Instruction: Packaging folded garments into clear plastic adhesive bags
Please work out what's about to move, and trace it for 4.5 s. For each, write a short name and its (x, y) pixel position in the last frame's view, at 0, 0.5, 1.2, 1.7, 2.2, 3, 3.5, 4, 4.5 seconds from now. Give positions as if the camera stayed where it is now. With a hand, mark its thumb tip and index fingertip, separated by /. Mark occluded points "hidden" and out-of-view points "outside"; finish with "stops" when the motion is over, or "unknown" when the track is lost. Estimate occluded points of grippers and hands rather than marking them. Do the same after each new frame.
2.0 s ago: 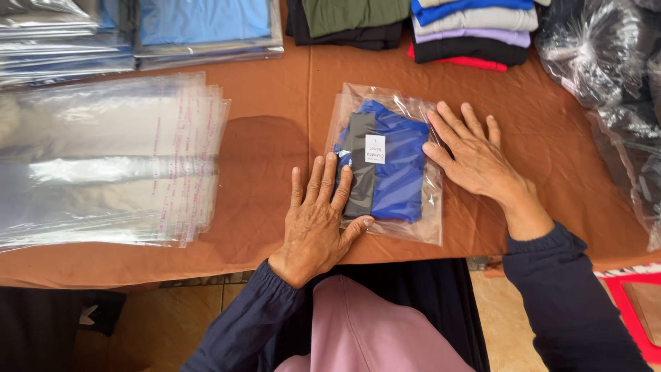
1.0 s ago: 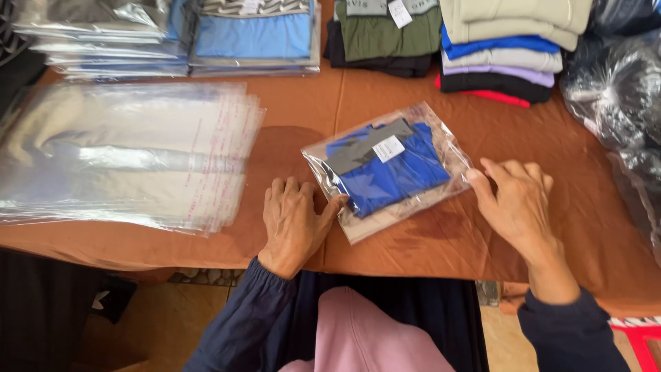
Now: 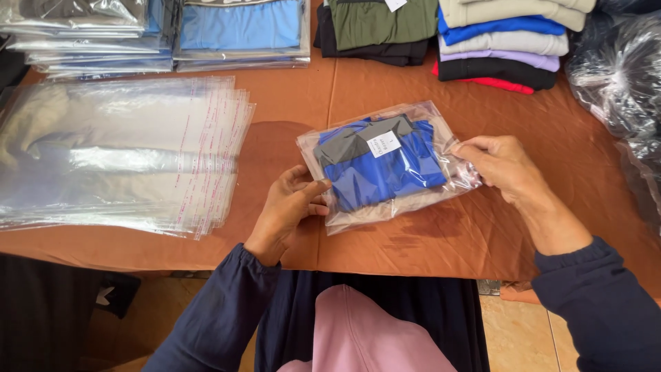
blue underwear in clear bag: (386, 166) (383, 168) outside outside outside hidden hidden hidden hidden
clear plastic adhesive bag: hidden hidden (115, 9) (115, 9) (115, 9) (115, 9) (115, 9) (136, 153) (250, 134)
left hand: (330, 181)/(305, 170) (322, 179)/(323, 169) outside outside (256, 3)/outside (200, 151)/(166, 139) (192, 165)/(182, 166) (163, 161)/(165, 161) (352, 148)/(351, 147)
right hand: (457, 150)/(455, 151) (443, 154)/(432, 148) outside outside (318, 25)/(310, 8) (364, 164)/(359, 145) (368, 165)/(361, 144) (368, 165)/(361, 144) (404, 102)/(400, 104)

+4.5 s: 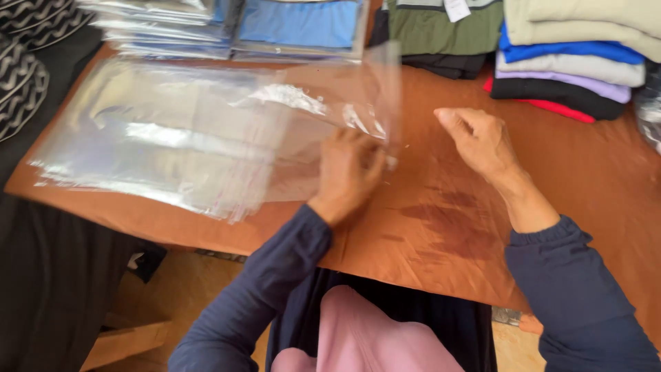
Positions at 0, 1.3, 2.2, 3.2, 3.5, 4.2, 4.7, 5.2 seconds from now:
clear plastic adhesive bag: (284, 129) (414, 161) (421, 129) (421, 212) (428, 210) (421, 184) (411, 176) (407, 162)
left hand: (382, 153)/(380, 153) (330, 110)/(320, 105) (338, 68)/(319, 38) (306, 239)/(315, 224) (323, 149)/(303, 147) (332, 120)/(328, 103) (328, 101)/(328, 106) (321, 92)/(315, 100)
right hand: (441, 113)/(436, 114) (499, 117)/(497, 121) (568, 90)/(572, 82) (545, 254)/(515, 256) (557, 187)/(548, 174) (511, 143)/(519, 129) (511, 144)/(511, 143) (518, 133)/(524, 99)

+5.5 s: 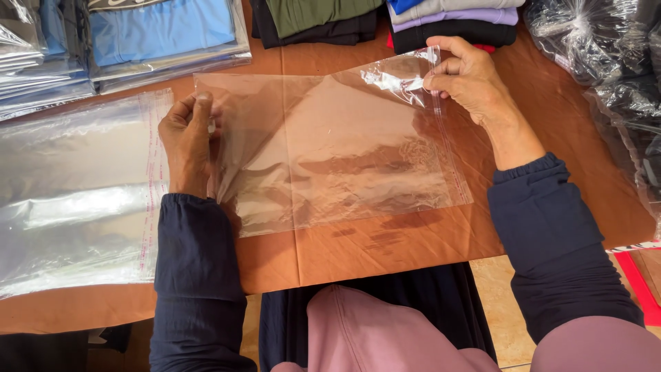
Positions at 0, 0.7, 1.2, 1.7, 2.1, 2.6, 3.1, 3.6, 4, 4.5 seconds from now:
left hand: (209, 94)/(212, 101) (211, 98)/(190, 87) (403, 163)/(386, 145) (402, 160)/(400, 156) (375, 137)/(334, 99) (329, 144)/(287, 117) (327, 145)/(283, 119) (342, 153)/(304, 121) (342, 150)/(303, 121) (348, 146)/(313, 120)
right hand: (424, 84)/(426, 44) (422, 84)/(419, 80) (414, 85)/(417, 86) (412, 83)/(420, 80) (427, 76)/(440, 42) (408, 103)/(407, 93) (411, 103)/(410, 88) (412, 102)/(411, 89) (413, 102)/(410, 88) (371, 54)/(387, 28)

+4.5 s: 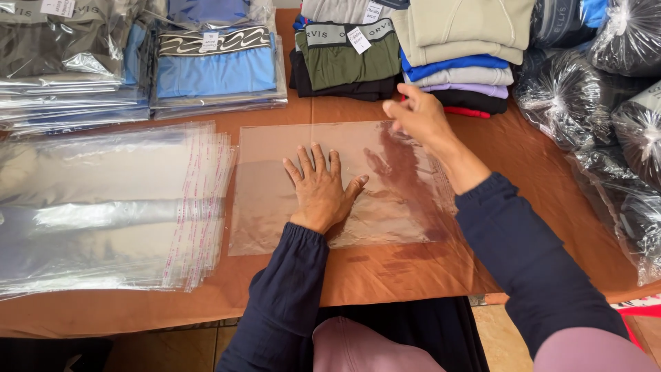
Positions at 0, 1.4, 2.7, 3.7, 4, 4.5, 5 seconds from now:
clear plastic adhesive bag: (339, 187) (335, 183) (386, 223) stops
olive green Orvis boxer briefs: (349, 54) (345, 54) (419, 169) (417, 163) (413, 164) (411, 168) (398, 167)
left hand: (364, 179)/(333, 155) (364, 172)/(336, 149) (379, 181)/(356, 181) (383, 186)/(368, 165) (381, 181)/(365, 160) (386, 173)/(366, 153) (381, 162)/(361, 149)
right hand: (388, 108)/(400, 90) (370, 65)/(376, 65) (442, 147)/(439, 132) (435, 141)/(432, 120) (432, 142)/(429, 121) (422, 156)/(414, 136) (385, 197)/(388, 155)

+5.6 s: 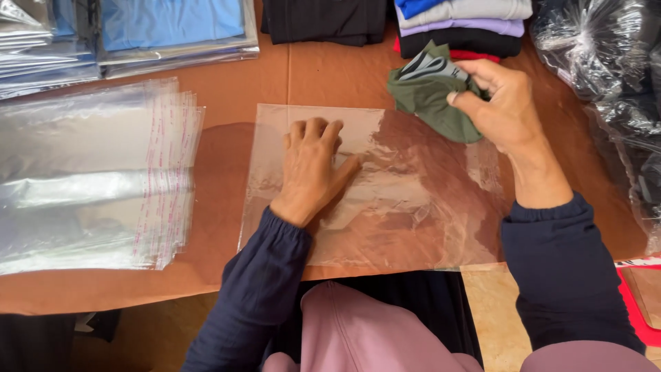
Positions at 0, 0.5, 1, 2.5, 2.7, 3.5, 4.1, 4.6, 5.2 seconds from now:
clear plastic adhesive bag: (372, 186) (309, 155) (311, 154) (308, 147) (314, 148) (329, 149) (301, 141) (281, 145) (259, 155)
olive green Orvis boxer briefs: (439, 93) (456, 79) (448, 83) (427, 118) (425, 123) (386, 144) (329, 145) (287, 140) (259, 147)
left hand: (358, 160)/(340, 129) (293, 143)/(279, 115) (409, 171)/(379, 172) (343, 131)/(347, 135) (356, 129)/(362, 139) (428, 142)/(424, 140) (423, 148)/(415, 147) (429, 174)/(427, 170) (414, 180)/(412, 174)
right hand: (448, 96)/(447, 65) (478, 79)/(472, 47) (472, 83)/(463, 52) (457, 112)/(440, 101) (457, 116)/(438, 103) (408, 129)/(399, 124) (335, 147)/(324, 120) (291, 146)/(289, 132) (290, 150)/(283, 136)

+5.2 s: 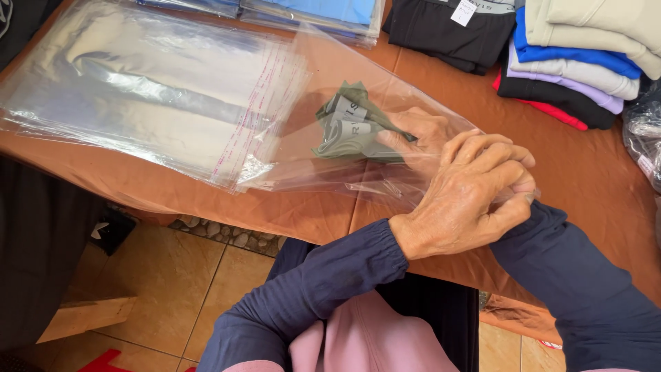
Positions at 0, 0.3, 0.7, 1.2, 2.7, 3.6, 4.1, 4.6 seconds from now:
clear plastic adhesive bag: (372, 129) (381, 139) (391, 147) (416, 153) (403, 137) (402, 134) (405, 137) (414, 147)
olive green Orvis boxer briefs: (358, 126) (367, 144) (372, 139) (397, 143) (374, 128) (363, 119) stops
left hand: (521, 196)/(518, 191) (512, 189)/(514, 171) (383, 183)/(356, 115) (423, 197)/(401, 134) (477, 233)/(464, 145) (477, 228)/(468, 145) (474, 226)/(468, 142) (338, 133)/(312, 100)
right hand: (386, 139)/(382, 126) (459, 204)/(460, 189) (439, 186)/(429, 140) (433, 197)/(425, 164) (464, 212)/(460, 182) (461, 192)/(450, 157) (447, 181)/(437, 148) (562, 146)/(518, 170)

